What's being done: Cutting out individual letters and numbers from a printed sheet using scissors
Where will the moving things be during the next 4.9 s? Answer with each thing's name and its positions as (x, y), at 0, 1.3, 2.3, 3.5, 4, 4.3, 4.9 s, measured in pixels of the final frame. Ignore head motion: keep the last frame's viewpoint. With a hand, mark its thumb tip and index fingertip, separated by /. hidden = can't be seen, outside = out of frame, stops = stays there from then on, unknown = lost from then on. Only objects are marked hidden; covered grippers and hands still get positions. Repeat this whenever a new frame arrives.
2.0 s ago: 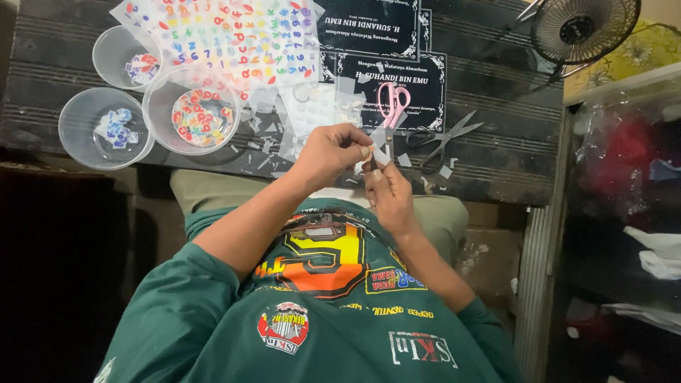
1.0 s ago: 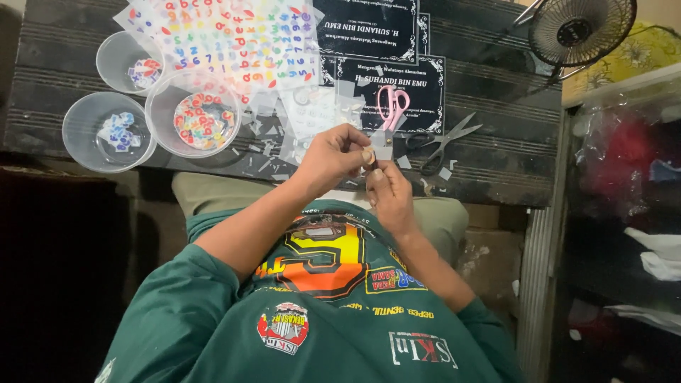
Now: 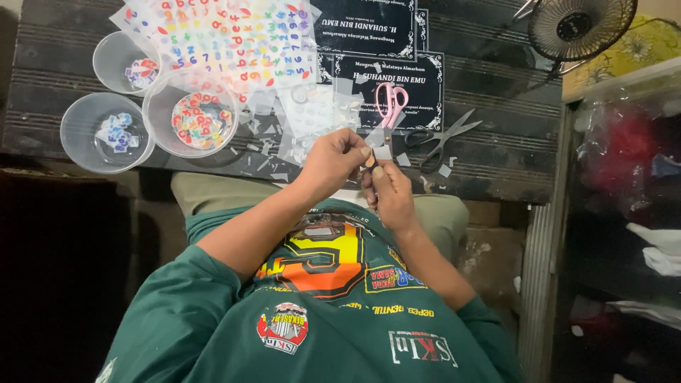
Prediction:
small orange letter cutout: (369, 161) (378, 162) (384, 160) (374, 156) stops
left hand: (364, 151)/(366, 153) (369, 153)/(369, 161) (379, 157)/(372, 162) (370, 156)/(367, 151) stops

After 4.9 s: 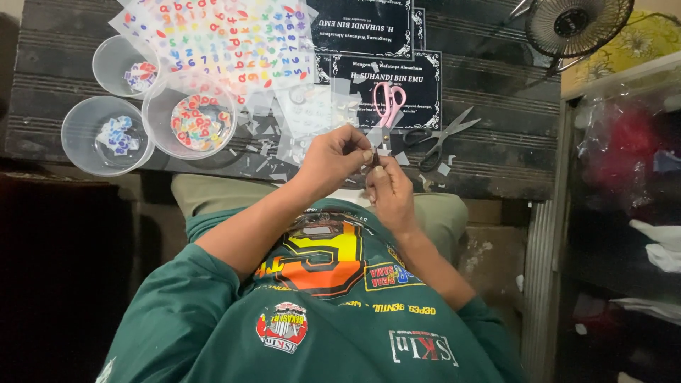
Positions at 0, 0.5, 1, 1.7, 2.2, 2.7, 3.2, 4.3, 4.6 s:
small thread snips: (376, 166) (379, 165) (378, 163) (390, 192) (397, 180) (398, 182) (396, 177) (382, 181) (382, 182)
small orange letter cutout: (371, 154) (371, 150) (371, 150) (305, 123) hidden hidden hidden hidden hidden
partly cut sheet of colorful letters and numbers: (301, 145) (301, 145) (301, 145) (301, 145) (301, 145) (301, 145) (301, 145) (320, 135) (325, 135)
left hand: (368, 155)/(369, 150) (361, 153)/(365, 144) (370, 148)/(368, 150) (305, 124)/(302, 120) (223, 123)/(210, 101) (297, 165)/(295, 151) (298, 163)/(287, 147) (311, 190)/(313, 166) (310, 169)/(307, 169)
right hand: (378, 163)/(364, 174) (383, 160)/(366, 166) (380, 158)/(365, 169) (397, 171)/(388, 172) (408, 164)/(399, 160) (406, 163)/(400, 160) (399, 161)/(394, 159) (385, 160)/(380, 157) (384, 161)/(380, 158)

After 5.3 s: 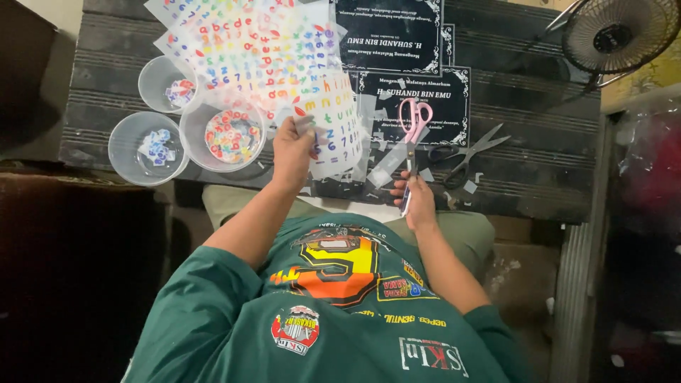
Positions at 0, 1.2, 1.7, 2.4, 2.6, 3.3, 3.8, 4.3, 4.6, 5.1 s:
small thread snips: (408, 195) (436, 175) (419, 184) (416, 190) (409, 193) (432, 177) (376, 194) (380, 191) (381, 183) (381, 182)
partly cut sheet of colorful letters and numbers: (329, 128) (375, 166) (368, 166) (369, 172) (375, 167) (373, 171) (383, 156) (402, 167) (406, 166) (407, 164)
left hand: (312, 133)/(314, 121) (338, 174)/(346, 161) (346, 158)/(311, 113) (339, 149)/(333, 149) (343, 143)/(338, 148) (353, 148)/(347, 149) (358, 153)/(361, 148) (367, 161)/(371, 156) (368, 168)/(371, 158) (369, 167)/(375, 159)
right hand: (412, 177)/(402, 175) (422, 164)/(403, 159) (401, 177)/(405, 174) (394, 185)/(396, 184) (395, 187)/(397, 187) (432, 181)/(418, 178) (380, 179)/(364, 191) (385, 175)/(368, 194) (387, 177)/(369, 186) (387, 177)/(370, 188)

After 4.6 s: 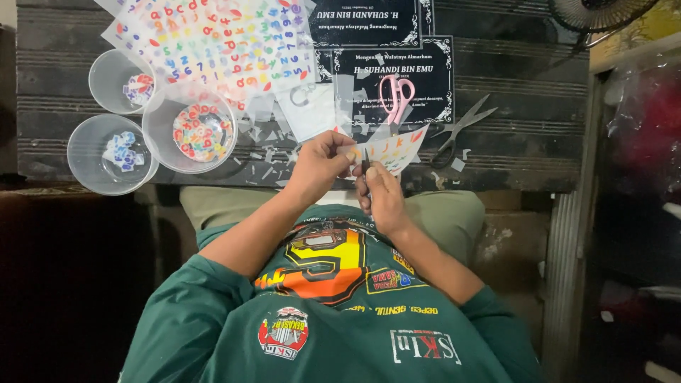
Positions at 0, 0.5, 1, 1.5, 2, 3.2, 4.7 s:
partly cut sheet of colorful letters and numbers: (390, 152) (391, 151) (392, 152) (394, 152) (395, 154) (397, 156) (388, 173)

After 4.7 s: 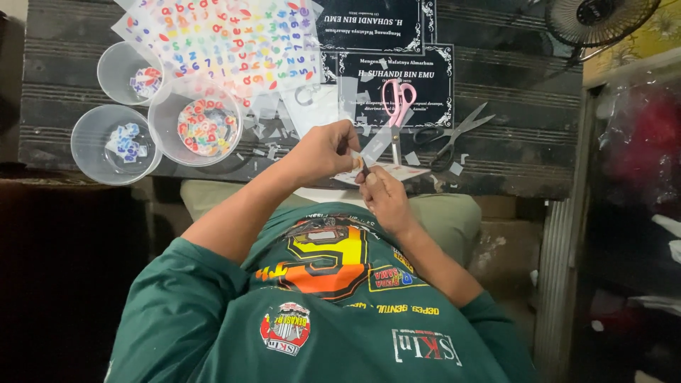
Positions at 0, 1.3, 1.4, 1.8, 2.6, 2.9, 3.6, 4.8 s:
small thread snips: (365, 169) (365, 171) (365, 171) (366, 172) (367, 171) (370, 168) (373, 164) (388, 163)
partly cut sheet of colorful letters and numbers: (389, 172) (382, 170) (385, 168) (390, 169) (392, 171) (394, 167) (375, 130) (365, 163)
right hand: (370, 174)/(357, 185) (369, 176)/(355, 187) (370, 175)/(356, 186) (371, 175)/(358, 188) (372, 173)/(357, 185) (374, 169)/(361, 191) (378, 162)/(367, 187) (375, 164)/(374, 156)

